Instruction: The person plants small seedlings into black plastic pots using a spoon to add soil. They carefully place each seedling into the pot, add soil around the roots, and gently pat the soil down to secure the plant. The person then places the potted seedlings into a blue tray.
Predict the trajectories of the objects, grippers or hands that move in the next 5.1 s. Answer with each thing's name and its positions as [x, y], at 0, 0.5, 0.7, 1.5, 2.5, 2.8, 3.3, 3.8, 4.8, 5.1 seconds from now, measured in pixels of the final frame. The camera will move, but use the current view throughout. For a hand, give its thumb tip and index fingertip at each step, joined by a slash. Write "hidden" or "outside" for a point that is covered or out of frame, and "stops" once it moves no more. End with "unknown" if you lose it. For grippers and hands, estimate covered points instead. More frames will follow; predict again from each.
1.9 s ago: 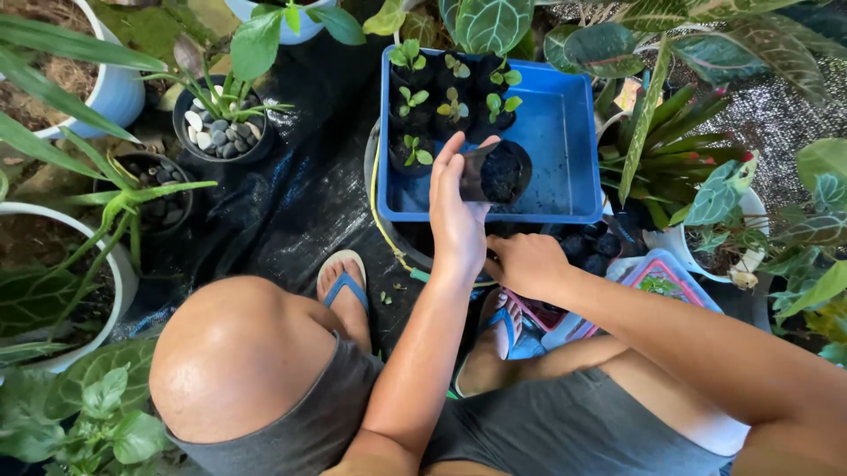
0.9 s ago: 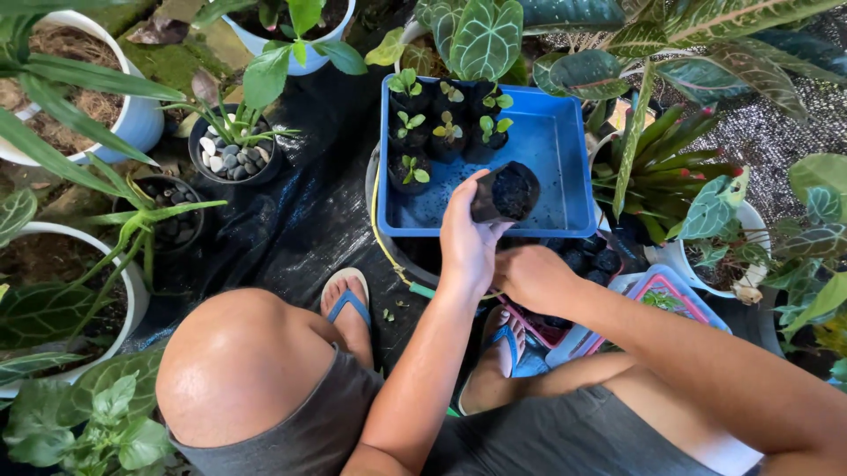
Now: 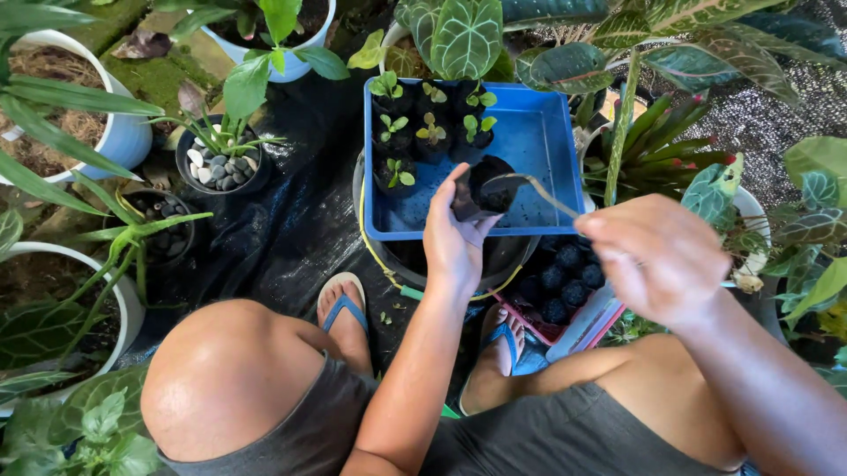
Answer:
small black plastic pot with soil: [486, 188] [493, 193] [491, 193] [489, 195] [495, 193] [494, 197] [504, 199] [486, 194] [494, 196] [498, 206]
long gold metal spoon: [545, 194] [538, 196] [535, 200] [535, 202] [530, 203] [523, 214] [554, 204] [513, 221] [522, 218] [523, 221]
left hand: [447, 188]/[468, 165] [453, 190]/[475, 168] [452, 190]/[471, 168] [446, 192]/[466, 168] [454, 187]/[477, 174] [454, 182]/[469, 170] [466, 184]/[479, 168] [446, 187]/[471, 177] [453, 181]/[478, 169] [461, 189]/[478, 171]
right hand: [593, 233]/[588, 225] [559, 237]/[552, 217] [557, 242]/[542, 223] [554, 243]/[542, 223] [548, 234]/[531, 222] [537, 247]/[523, 234] [563, 219]/[549, 212] [525, 263]/[507, 236] [545, 276]/[522, 227] [544, 262]/[520, 235]

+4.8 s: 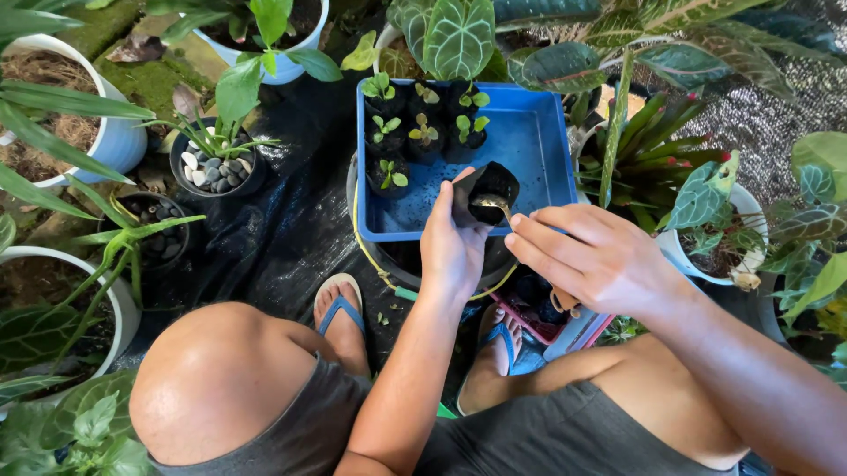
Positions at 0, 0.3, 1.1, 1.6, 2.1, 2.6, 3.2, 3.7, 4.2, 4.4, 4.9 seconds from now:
small black plastic pot with soil: [486, 194] [490, 204] [471, 203] [471, 195] [472, 201] [472, 194] [471, 205] [473, 195] [481, 199] [482, 203] [474, 197]
long gold metal spoon: [510, 216] [512, 218] [492, 231] [497, 223] [496, 229] [497, 221] [494, 233] [502, 221] stops
left hand: [444, 180]/[470, 168] [452, 188]/[469, 170] [431, 193]/[446, 179] [431, 198]/[446, 178] [422, 187]/[442, 182] [431, 179]/[445, 175] [434, 182]/[454, 176] [428, 184]/[451, 178] [430, 183]/[457, 175] [432, 184]/[459, 176] [427, 186]/[452, 174]
right hand: [533, 273]/[510, 224] [533, 259]/[509, 233] [506, 270]/[495, 241] [517, 258]/[494, 236] [526, 292]/[494, 244] [525, 284]/[498, 235] [523, 297]/[497, 247] [532, 291]/[506, 233] [537, 284]/[507, 234] [537, 267]/[507, 237] [537, 296]/[507, 236]

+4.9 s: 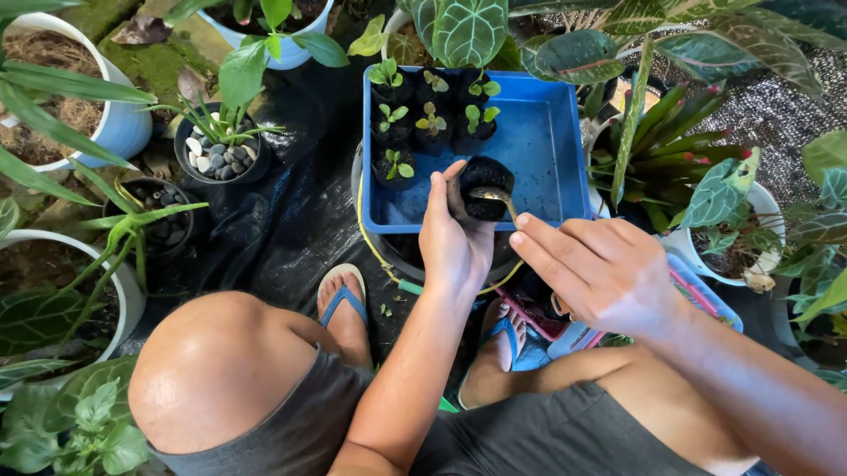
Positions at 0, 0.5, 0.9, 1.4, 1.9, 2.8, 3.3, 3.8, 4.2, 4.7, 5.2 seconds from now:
small black plastic pot with soil: [482, 189] [479, 193] [486, 198] [476, 198] [472, 195] [481, 193] [491, 203] [476, 202] [483, 200] [481, 198] [472, 207]
long gold metal spoon: [513, 214] [501, 224] [511, 222] [494, 232] [531, 222] [508, 219] [525, 220] [497, 237] [507, 230] [505, 226] [500, 240]
right hand: [546, 293]/[515, 231] [529, 290]/[501, 238] [539, 280]/[512, 232] [521, 295]/[497, 249] [554, 271]/[544, 251] [539, 260]/[518, 239] [550, 252]/[536, 235] [528, 282]/[502, 259] [534, 267]/[512, 245] [530, 270]/[510, 243] [532, 285]/[507, 259]

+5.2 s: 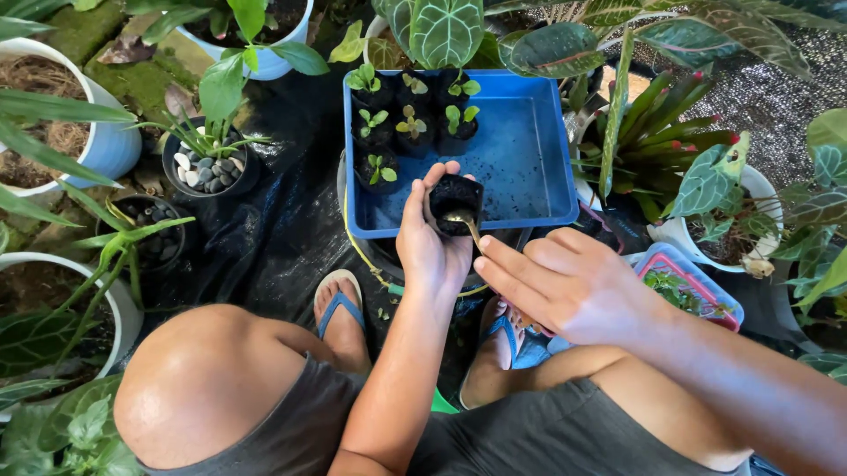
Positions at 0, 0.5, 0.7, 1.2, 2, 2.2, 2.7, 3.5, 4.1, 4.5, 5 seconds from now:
small black plastic pot with soil: [455, 205] [469, 196] [469, 195] [456, 199] [453, 195] [453, 199] [462, 201] [499, 173] [477, 179] stops
long gold metal spoon: [476, 237] [486, 225] [485, 224] [478, 231] [488, 228] [515, 216] [491, 225] [514, 180] [499, 205] [503, 210] [513, 195]
left hand: [415, 185]/[438, 167] [423, 183]/[451, 163] [419, 182]/[447, 162] [411, 187]/[435, 166] [399, 187]/[420, 164] [399, 185]/[421, 159] [404, 185]/[425, 163] [468, 175]/[465, 166] [476, 206]/[454, 162] [477, 204]/[453, 160] [487, 202]/[463, 162]
right hand: [511, 280]/[484, 256] [519, 267]/[490, 240] [516, 268]/[488, 240] [509, 274]/[481, 247] [517, 272]/[491, 248] [539, 259]/[525, 247] [513, 271]/[493, 245] [524, 196]/[514, 191] [497, 210]/[492, 203] [506, 226]/[500, 193] [539, 207]/[540, 199]

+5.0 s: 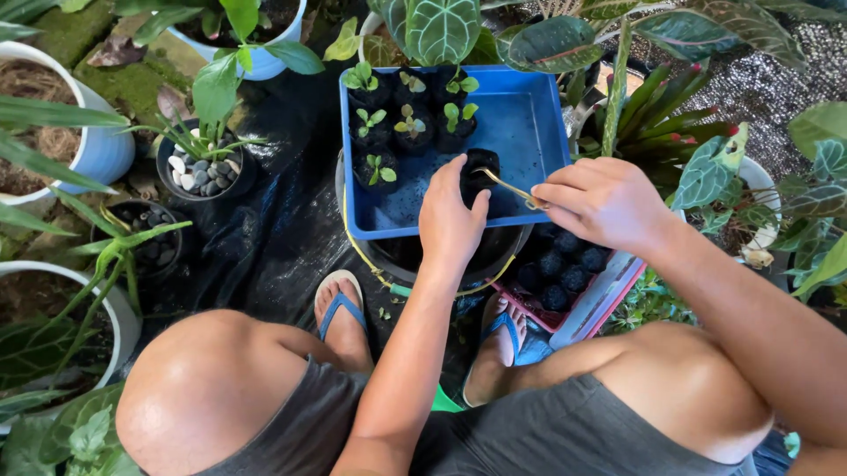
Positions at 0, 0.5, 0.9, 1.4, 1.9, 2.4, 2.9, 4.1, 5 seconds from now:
small black plastic pot with soil: [479, 173] [483, 176] [478, 181] [497, 176] stops
long gold metal spoon: [512, 189] [521, 217] [521, 217] [521, 217] [521, 217] [521, 217] [532, 214] [536, 210] [537, 207]
left hand: [486, 197]/[462, 156] [493, 200]/[472, 157] [491, 205]/[475, 159] [501, 210]/[487, 165] [515, 189]/[501, 150] [589, 210]/[593, 170] [582, 200]/[587, 169] [582, 194]/[588, 164] [582, 195]/[585, 162]
right hand: [539, 201]/[540, 193] [567, 212]/[556, 191] [648, 192]/[650, 169] [705, 258]/[719, 245] [757, 281]/[764, 285] [736, 284]/[745, 279] [677, 297]/[676, 293] [667, 264]/[668, 265] [673, 269]/[672, 257]

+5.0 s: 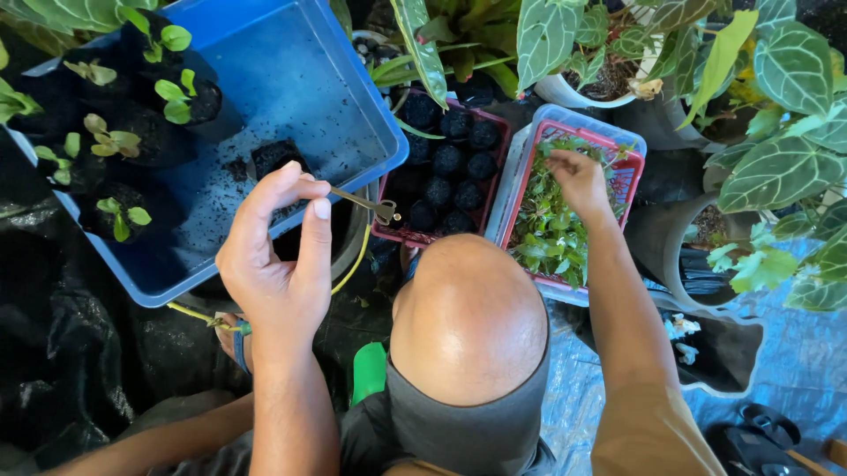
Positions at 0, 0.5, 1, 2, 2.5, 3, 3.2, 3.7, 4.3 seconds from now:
small green seedling with roots: hidden hidden hidden [397, 232] [284, 320] [256, 338] [246, 332] [243, 350] [249, 354]
left hand: [323, 206]/[292, 168] [319, 210]/[285, 173] [316, 217]/[281, 181] [311, 318]/[291, 295] [255, 398]/[262, 381] [266, 364]/[251, 349] [249, 354]/[236, 341] [263, 362]/[258, 349] [260, 389]/[254, 378]
right hand: [554, 169]/[550, 155] [577, 157]/[578, 157] [579, 166]/[573, 165] [417, 231]/[413, 219] [322, 286]/[312, 294] [358, 259]/[336, 239] [333, 329]/[302, 339] [254, 351]/[236, 374] [264, 374]/[261, 415]

